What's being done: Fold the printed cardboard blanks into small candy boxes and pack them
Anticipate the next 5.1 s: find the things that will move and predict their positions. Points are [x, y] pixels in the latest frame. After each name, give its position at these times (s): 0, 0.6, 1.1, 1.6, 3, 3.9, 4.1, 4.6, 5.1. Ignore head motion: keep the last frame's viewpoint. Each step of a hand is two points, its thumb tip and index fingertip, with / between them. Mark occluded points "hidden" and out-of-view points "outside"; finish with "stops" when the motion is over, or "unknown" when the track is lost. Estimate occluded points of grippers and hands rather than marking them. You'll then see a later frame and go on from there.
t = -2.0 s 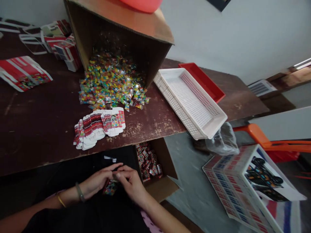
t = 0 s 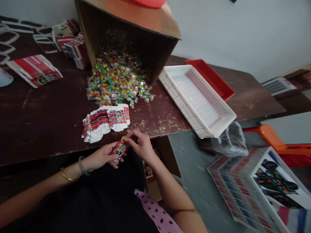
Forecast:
red printed candy box: [120, 150] [118, 152] [117, 150] [156, 160] hidden hidden hidden hidden hidden
red printed candy box: [122, 116] [122, 116] [122, 116] [122, 116] [121, 113] [108, 139] [106, 140] [108, 154] [120, 161]
left hand: [121, 157]/[126, 146] [122, 144]/[126, 148] [122, 149]/[126, 146] [121, 147]/[126, 142] [112, 135]/[120, 136] [116, 143]/[119, 132] [115, 143]/[117, 137] [117, 156]/[117, 156] [120, 160]/[123, 150]
right hand: [126, 138]/[125, 138] [121, 148]/[119, 142] [124, 140]/[120, 139] [141, 133]/[137, 130] [121, 121]/[120, 119] [113, 141]/[112, 139] [113, 140]/[113, 130] [114, 152]/[113, 150] [131, 151]/[129, 154]

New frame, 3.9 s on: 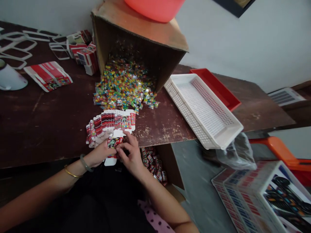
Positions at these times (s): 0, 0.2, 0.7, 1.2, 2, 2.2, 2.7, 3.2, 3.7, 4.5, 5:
red printed candy box: [114, 146] [112, 147] [113, 162] [124, 170] [111, 187] [111, 185] [102, 184] [102, 159] [116, 148] [118, 153] [117, 153]
left hand: [121, 150]/[124, 139] [120, 151]/[122, 144] [121, 165]/[121, 164] [124, 168]/[127, 158] [115, 173]/[124, 169] [114, 180]/[124, 170] [109, 179]/[116, 169] [100, 162]/[107, 158] [118, 153]/[124, 141] [120, 145]/[127, 150] [120, 147]/[127, 151]
right hand: [118, 148]/[117, 146] [118, 147]/[119, 137] [118, 160]/[118, 157] [135, 160]/[133, 162] [115, 175]/[111, 172] [116, 170]/[112, 169] [137, 127]/[134, 123] [141, 132]/[143, 124] [135, 148]/[136, 138] [128, 144]/[126, 139] [126, 151]/[123, 143]

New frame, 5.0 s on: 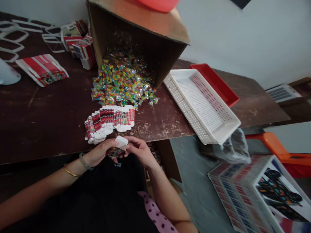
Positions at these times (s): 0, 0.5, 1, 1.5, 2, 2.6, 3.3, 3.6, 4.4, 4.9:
red printed candy box: [117, 149] [118, 151] [127, 157] hidden hidden hidden hidden hidden hidden hidden
red printed candy box: [127, 117] [127, 117] [127, 117] [126, 118] [126, 117] [113, 155] [123, 171] [120, 181] [119, 181] [117, 182]
left hand: [119, 143]/[126, 147] [122, 144]/[129, 145] [126, 155]/[133, 149] [118, 151]/[125, 146] [116, 143]/[124, 141] [120, 161]/[120, 161] [126, 170]/[129, 162] [121, 171]/[124, 170] [121, 168]/[130, 168] [119, 170]/[126, 161]
right hand: [125, 147]/[122, 139] [125, 145]/[120, 141] [135, 151]/[129, 147] [127, 126]/[122, 120] [126, 127]/[124, 124] [114, 154]/[116, 153] [132, 160]/[129, 159] [125, 173]/[125, 169] [124, 164]/[119, 168] [120, 178]/[115, 170]

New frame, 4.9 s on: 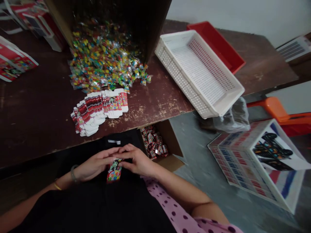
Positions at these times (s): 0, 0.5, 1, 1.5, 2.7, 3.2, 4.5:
red printed candy box: [115, 170] [100, 157] [113, 136] [110, 142] [111, 145] [160, 152] hidden
red printed candy box: [119, 102] [119, 102] [119, 102] [119, 102] [119, 102] [119, 102] [108, 143]
small clear candy packet: hidden [148, 80] [129, 132] [112, 135] hidden hidden hidden
left hand: [116, 159]/[122, 149] [100, 160]/[106, 155] [116, 138]/[119, 128] [116, 143]/[119, 132] [111, 144]/[118, 138] [111, 140]/[121, 133] [113, 146]/[114, 145]
right hand: [117, 166]/[111, 159] [139, 91]/[138, 85] [135, 130]/[132, 126] [115, 131]/[116, 131] [113, 139]/[109, 136] [136, 126]/[132, 120] [106, 144]/[109, 140]

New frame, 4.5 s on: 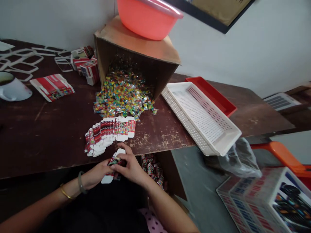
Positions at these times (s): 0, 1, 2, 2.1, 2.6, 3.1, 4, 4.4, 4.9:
red printed candy box: [114, 166] [120, 198] [121, 199] [122, 197] [119, 198] [119, 186] [119, 167] [120, 169] [121, 172]
small clear candy packet: hidden hidden hidden hidden hidden [152, 119] [147, 133] stops
left hand: [118, 170]/[118, 169] [120, 183]/[126, 171] [124, 187]/[130, 177] [122, 186]/[129, 179] [120, 192]/[129, 173] unknown
right hand: [113, 167]/[115, 162] [124, 190]/[120, 184] [127, 186]/[120, 184] [125, 186]/[121, 183] [133, 169]/[128, 164] [146, 131]/[149, 122] [125, 161]/[121, 159] [124, 166]/[121, 162] [127, 162]/[123, 160]

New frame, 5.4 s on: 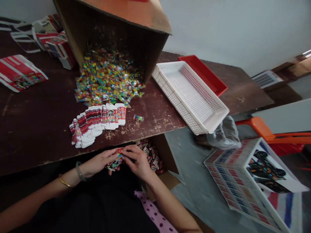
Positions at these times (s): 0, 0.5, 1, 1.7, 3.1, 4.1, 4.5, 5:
red printed candy box: [117, 115] [117, 115] [116, 113] [98, 162] [106, 185] [101, 164] [106, 159] [105, 163]
small clear candy packet: [138, 118] [138, 118] [138, 118] [138, 118] [138, 118] [121, 151] [106, 157] hidden
left hand: [122, 154]/[128, 150] [116, 150]/[122, 147] [111, 151]/[117, 150] [108, 159]/[107, 159] [111, 172]/[119, 163] [106, 160]/[111, 156] [111, 159]/[115, 153] [112, 153]/[118, 153]
right hand: [123, 156]/[118, 151] [130, 127]/[127, 119] [112, 122]/[110, 114] [99, 157]/[102, 152] [111, 171]/[107, 171] [126, 149]/[125, 145] [113, 155]/[109, 153] [110, 156]/[106, 154]

